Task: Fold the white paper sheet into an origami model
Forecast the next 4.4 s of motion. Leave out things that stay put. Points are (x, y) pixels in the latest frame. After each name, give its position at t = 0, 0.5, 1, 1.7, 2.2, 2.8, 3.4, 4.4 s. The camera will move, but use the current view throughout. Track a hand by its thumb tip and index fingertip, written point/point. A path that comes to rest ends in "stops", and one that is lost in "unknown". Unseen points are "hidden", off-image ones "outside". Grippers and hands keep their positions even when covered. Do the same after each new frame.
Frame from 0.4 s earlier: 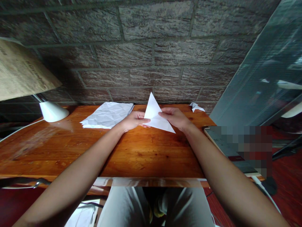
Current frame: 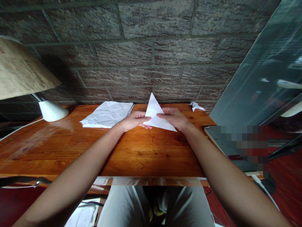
left hand: (153, 119)/(155, 120) (152, 115)/(151, 114) (149, 109)/(148, 110) (148, 108)/(148, 108) (143, 100)/(149, 106) (151, 109)/(150, 109) (154, 121)/(154, 122) (149, 112)/(149, 105)
right hand: (155, 116)/(155, 114) (153, 115)/(154, 113) (152, 114)/(154, 113) (152, 114)/(153, 112) (153, 111)/(154, 111) (152, 113)/(153, 112) (170, 100)/(175, 98) (157, 110)/(159, 109)

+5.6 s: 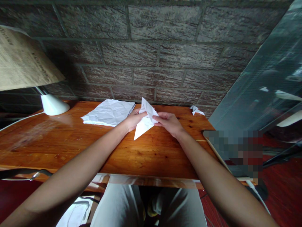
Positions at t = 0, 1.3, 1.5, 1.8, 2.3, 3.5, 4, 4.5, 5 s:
folded white origami paper: (145, 119) (145, 120) (145, 120) (145, 119) (144, 118) (145, 119) (145, 119) (146, 116) (151, 126)
left hand: (153, 113)/(154, 111) (152, 114)/(150, 111) (152, 113)/(149, 111) (152, 112)/(150, 111) (152, 109)/(148, 109) (152, 109)/(148, 109) (151, 108)/(146, 111) (141, 97)/(146, 104) (152, 114)/(152, 111)
right hand: (151, 116)/(153, 116) (151, 116)/(151, 116) (151, 116)/(150, 116) (151, 115)/(150, 117) (154, 107)/(153, 116) (151, 115)/(151, 114) (152, 113)/(151, 115) (154, 111)/(154, 114) (157, 116)/(153, 113)

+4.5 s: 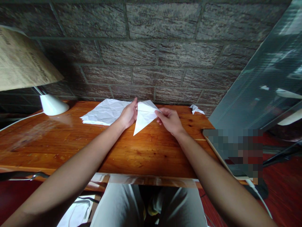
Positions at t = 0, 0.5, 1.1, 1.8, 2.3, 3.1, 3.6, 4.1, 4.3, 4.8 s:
folded white origami paper: (145, 115) (150, 125) (157, 123) (156, 124) stops
left hand: (140, 96)/(146, 104) (151, 113)/(152, 110) (153, 115)/(152, 109) (154, 114)/(154, 110) (154, 113)/(154, 109) (154, 113)/(153, 111) (154, 111)/(152, 110) (155, 112)/(154, 110) stops
right hand: (153, 110)/(153, 114) (156, 115)/(153, 113) (156, 110)/(156, 109) (153, 111)/(152, 111) (154, 110)/(152, 111) (155, 109)/(157, 108) (154, 109)/(154, 109) stops

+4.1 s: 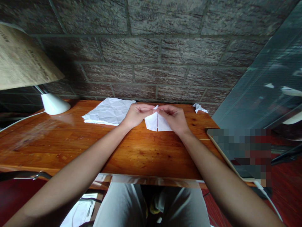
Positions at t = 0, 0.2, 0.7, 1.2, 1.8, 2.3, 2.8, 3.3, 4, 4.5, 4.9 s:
folded white origami paper: (157, 121) (157, 122) (157, 123) (157, 123) (156, 125) (154, 124) stops
left hand: (158, 111)/(157, 108) (158, 112)/(157, 109) (158, 113)/(157, 111) (158, 114)/(158, 112) (155, 112)/(156, 111) (156, 111)/(155, 113) (153, 110)/(155, 113) stops
right hand: (156, 109)/(156, 109) (156, 109)/(156, 110) (156, 111)/(155, 110) (155, 111)/(155, 112) (155, 113)/(153, 113) (151, 116)/(153, 116) (152, 115)/(152, 117) (151, 116)/(151, 118) stops

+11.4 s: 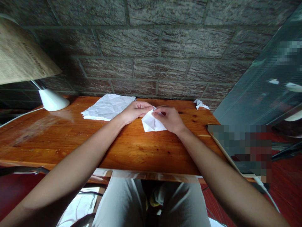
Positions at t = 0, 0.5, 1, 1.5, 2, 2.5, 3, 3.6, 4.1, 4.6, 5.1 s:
folded white origami paper: (152, 121) (153, 120) (153, 119) (153, 118) (154, 118) (154, 118) (157, 122) (159, 118) (162, 114) (162, 115) (164, 111)
left hand: (155, 108)/(155, 109) (156, 106)/(154, 108) (156, 105)/(156, 106) (156, 107)/(155, 104) (157, 107)/(155, 108) (156, 107)/(154, 109) (158, 109)/(157, 111) (158, 112)/(157, 109) (158, 114)/(152, 114) (162, 113)/(159, 111) (161, 116)/(160, 109)
right hand: (153, 113)/(151, 114) (153, 112)/(152, 111) (153, 111)/(155, 105) (153, 111)/(153, 106) (154, 109)/(155, 108) (153, 109)/(154, 107) (157, 106)/(155, 108) (160, 101)/(160, 104) (166, 95)/(166, 99) (164, 97)/(163, 101) (171, 94)/(170, 97)

